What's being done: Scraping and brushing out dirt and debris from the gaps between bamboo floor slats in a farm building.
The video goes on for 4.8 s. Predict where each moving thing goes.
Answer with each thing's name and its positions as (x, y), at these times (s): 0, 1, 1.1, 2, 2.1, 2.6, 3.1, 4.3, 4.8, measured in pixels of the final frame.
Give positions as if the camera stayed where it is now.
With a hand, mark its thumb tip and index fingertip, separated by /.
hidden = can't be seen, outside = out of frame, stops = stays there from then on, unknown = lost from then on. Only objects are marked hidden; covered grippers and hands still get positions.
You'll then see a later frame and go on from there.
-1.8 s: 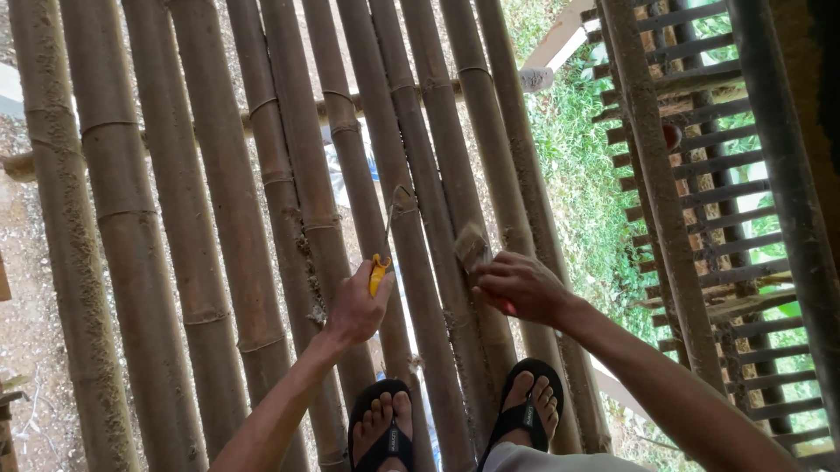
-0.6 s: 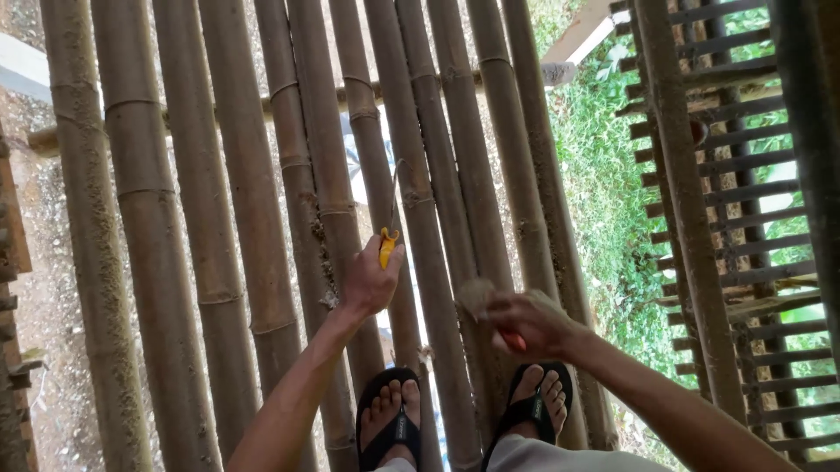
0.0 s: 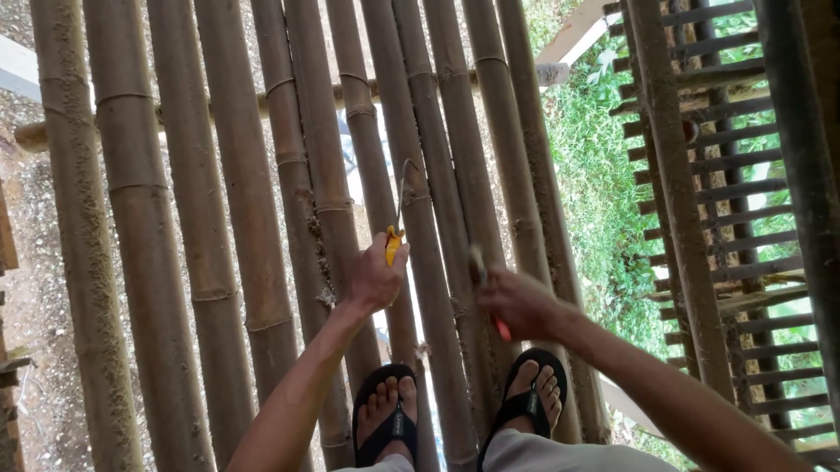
yellow-handled metal hook scraper: (396, 226) (424, 213) (427, 228) (444, 218) (447, 241) (410, 341) (399, 296) (312, 326) (321, 365)
red-handled paintbrush: (486, 288) (487, 278) (489, 288) (496, 341) (501, 337) (495, 292) (482, 335) (331, 172) (307, 232)
left hand: (410, 247)/(403, 254) (438, 230)/(423, 234) (439, 247)/(427, 252) (449, 236)/(442, 242) (449, 258)/(451, 267) (419, 361)/(416, 363) (410, 319)/(409, 324) (325, 338)/(327, 348) (331, 380)/(333, 382)
right hand: (497, 312)/(505, 314) (481, 309)/(489, 305) (487, 324)/(492, 319) (494, 380)/(500, 375) (505, 369)/(502, 365) (499, 312)/(487, 314) (488, 363)/(484, 365) (327, 186)/(320, 190) (312, 249)/(310, 259)

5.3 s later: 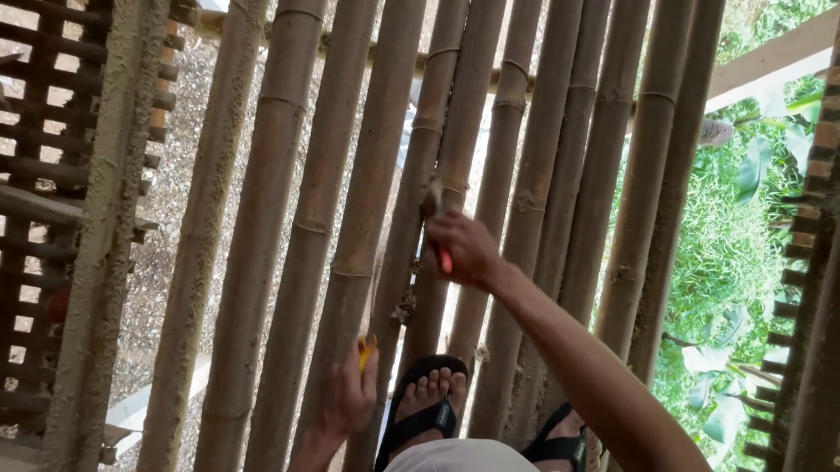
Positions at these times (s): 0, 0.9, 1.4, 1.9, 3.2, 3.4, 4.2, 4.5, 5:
yellow-handled metal hook scraper: (366, 334) (377, 341) (410, 207) (385, 337) (339, 278) (353, 270) (378, 358) (351, 357) (380, 279)
red-handled paintbrush: (438, 226) (433, 228) (425, 292) (458, 227) (408, 332) (430, 258) (459, 218) (414, 317) (417, 375)
left hand: (373, 354)/(378, 358) (388, 361)/(377, 362) (422, 227)/(409, 232) (393, 357)/(384, 362) (349, 299)/(351, 304) (369, 291)/(368, 297) (385, 381)/(378, 382) (358, 376)/(360, 384) (392, 300)/(386, 301)
right hand: (433, 248)/(434, 253) (426, 248)/(431, 247) (412, 320)/(426, 320) (451, 238)/(445, 238) (412, 339)/(400, 342) (432, 267)/(423, 266) (470, 214)/(452, 216) (421, 321)/(407, 328) (409, 397)/(420, 397)

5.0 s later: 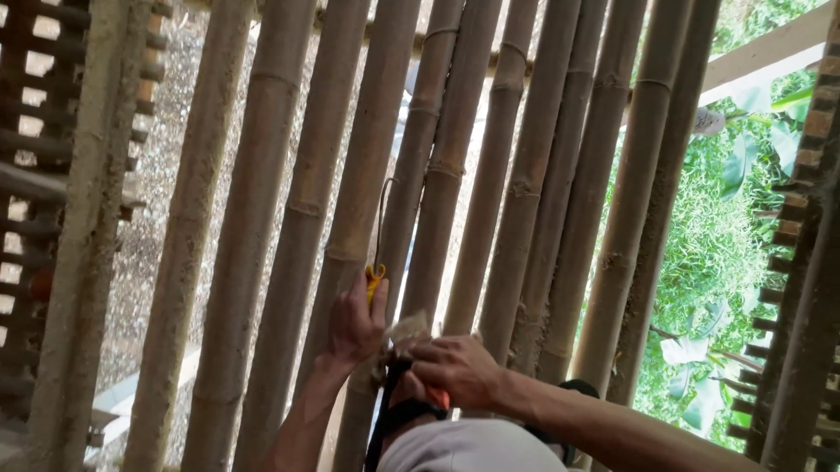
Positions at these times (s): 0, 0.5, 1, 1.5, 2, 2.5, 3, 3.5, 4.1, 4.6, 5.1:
yellow-handled metal hook scraper: (377, 262) (396, 231) (410, 224) (402, 221) (426, 113) (414, 187) (401, 252) (403, 237) (372, 255) (402, 194) (407, 234)
red-handled paintbrush: (415, 357) (457, 295) (503, 243) (495, 213) (425, 255) (427, 289) (436, 284) (456, 247) (422, 250) (405, 272) (468, 216)
left hand: (388, 283)/(383, 285) (406, 251)/(398, 254) (421, 246)/(412, 249) (414, 240)/(407, 246) (436, 126)/(423, 146) (419, 201)/(415, 216) (404, 269)/(402, 281) (414, 253)/(403, 264) (382, 270)/(373, 282) (416, 211)/(401, 223) (415, 251)/(404, 253)
right hand: (407, 378)/(417, 379) (460, 311)/(464, 310) (499, 261)/(505, 261) (485, 234)/(505, 235) (426, 283)/(435, 283) (425, 316)/(437, 317) (436, 311)/(445, 311) (455, 276)/(460, 274) (424, 276)/(432, 277) (404, 299)/(410, 295) (469, 237)/(471, 242)

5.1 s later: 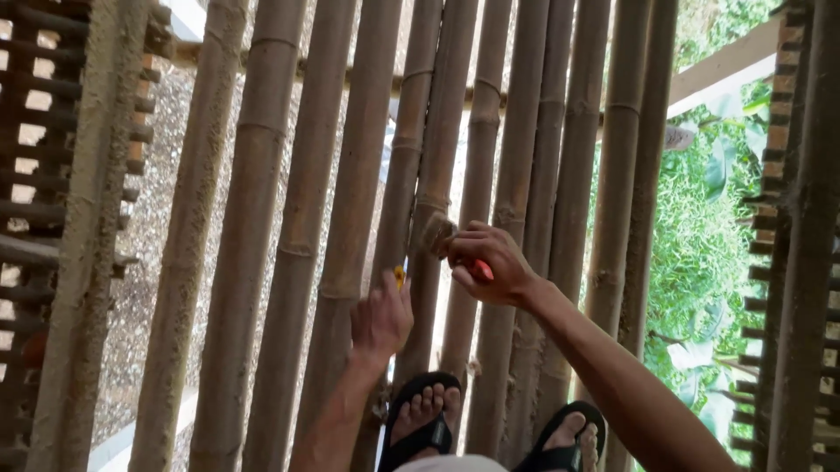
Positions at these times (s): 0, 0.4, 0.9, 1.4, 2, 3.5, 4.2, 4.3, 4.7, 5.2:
yellow-handled metal hook scraper: (399, 267) (373, 335) (367, 285) (383, 333) (387, 331) (507, 286) (529, 237) (534, 242) (530, 229) (509, 232)
red-handled paintbrush: (455, 249) (416, 247) (399, 313) (501, 308) (598, 130) (591, 141) (590, 290) (604, 297) (584, 242) (579, 287)
left hand: (407, 284)/(397, 286) (376, 352)/(381, 361) (371, 298)/(373, 309) (390, 351)/(384, 357) (391, 350)/(384, 350) (518, 310)/(498, 311) (541, 264)/(519, 268) (545, 267)/(524, 272) (537, 251)/(518, 261) (516, 254)/(502, 264)
right hand: (458, 269)/(460, 274) (408, 275)/(412, 278) (395, 348)/(403, 339) (501, 335)/(516, 339) (585, 154)/(580, 144) (582, 153)/(580, 151) (575, 310)/(578, 314) (588, 309)/(589, 315) (576, 239)/(587, 275) (564, 307)/(571, 314)

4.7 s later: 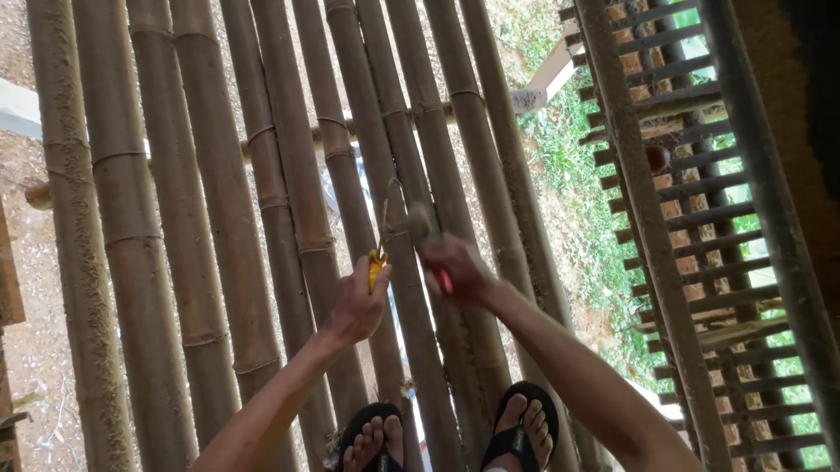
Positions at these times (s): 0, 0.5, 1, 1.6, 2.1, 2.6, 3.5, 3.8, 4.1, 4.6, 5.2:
yellow-handled metal hook scraper: (379, 249) (366, 257) (364, 262) (311, 285) (318, 285) (362, 259) (389, 264) (405, 252) (432, 239) (465, 197) (482, 208)
red-handled paintbrush: (429, 245) (446, 287) (436, 349) (404, 386) (414, 378) (439, 263) (519, 272) (509, 286) (543, 241) (537, 230) (533, 315)
left hand: (389, 268)/(383, 281) (377, 276)/(373, 288) (374, 278)/(373, 288) (321, 299)/(324, 311) (331, 301)/(331, 312) (371, 277)/(369, 289) (400, 290)/(391, 298) (417, 278)/(408, 285) (438, 267)/(426, 272) (480, 215)/(469, 229) (488, 225)/(479, 224)
right hand: (420, 245)/(443, 275) (438, 310)/(446, 315) (433, 357)/(447, 377) (399, 392)/(416, 407) (414, 376)/(406, 369) (425, 269)/(422, 270) (511, 266)/(503, 283) (506, 289)/(500, 298) (550, 246)/(538, 247) (526, 237)/(524, 238) (521, 330)/(514, 331)

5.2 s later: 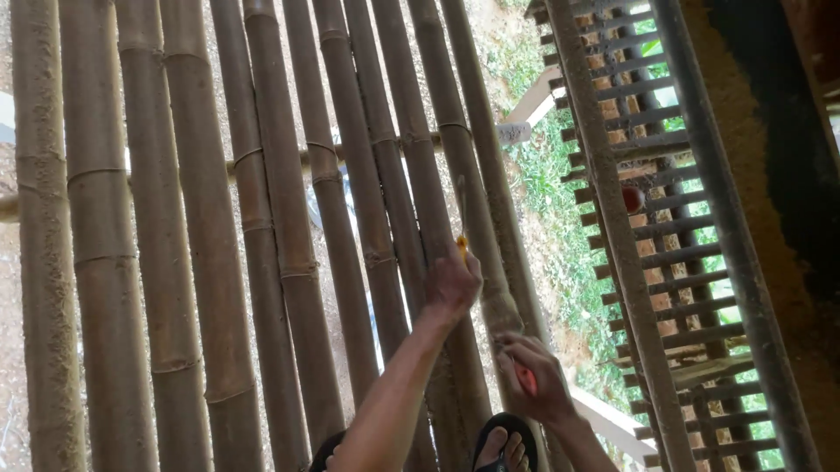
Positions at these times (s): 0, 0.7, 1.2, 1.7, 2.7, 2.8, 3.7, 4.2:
yellow-handled metal hook scraper: (462, 236) (461, 251) (464, 219) (464, 218) (483, 333) (488, 341) (445, 312) (453, 313)
red-handled paintbrush: (512, 344) (520, 353) (521, 351) (520, 352) (544, 338) (542, 294) (504, 329) (525, 370)
left hand: (468, 253)/(459, 251) (464, 272)/(461, 270) (471, 232)/(463, 235) (469, 233)/(461, 235) (488, 347)/(490, 353) (497, 359)/(494, 361) (460, 327)/(453, 334) (466, 328)/(462, 337)
right hand: (500, 358)/(494, 359) (517, 364)/(508, 366) (519, 364)/(511, 366) (519, 364)/(511, 368) (548, 353)/(535, 354) (542, 305)/(532, 297) (491, 349)/(500, 357) (517, 374)/(506, 377)

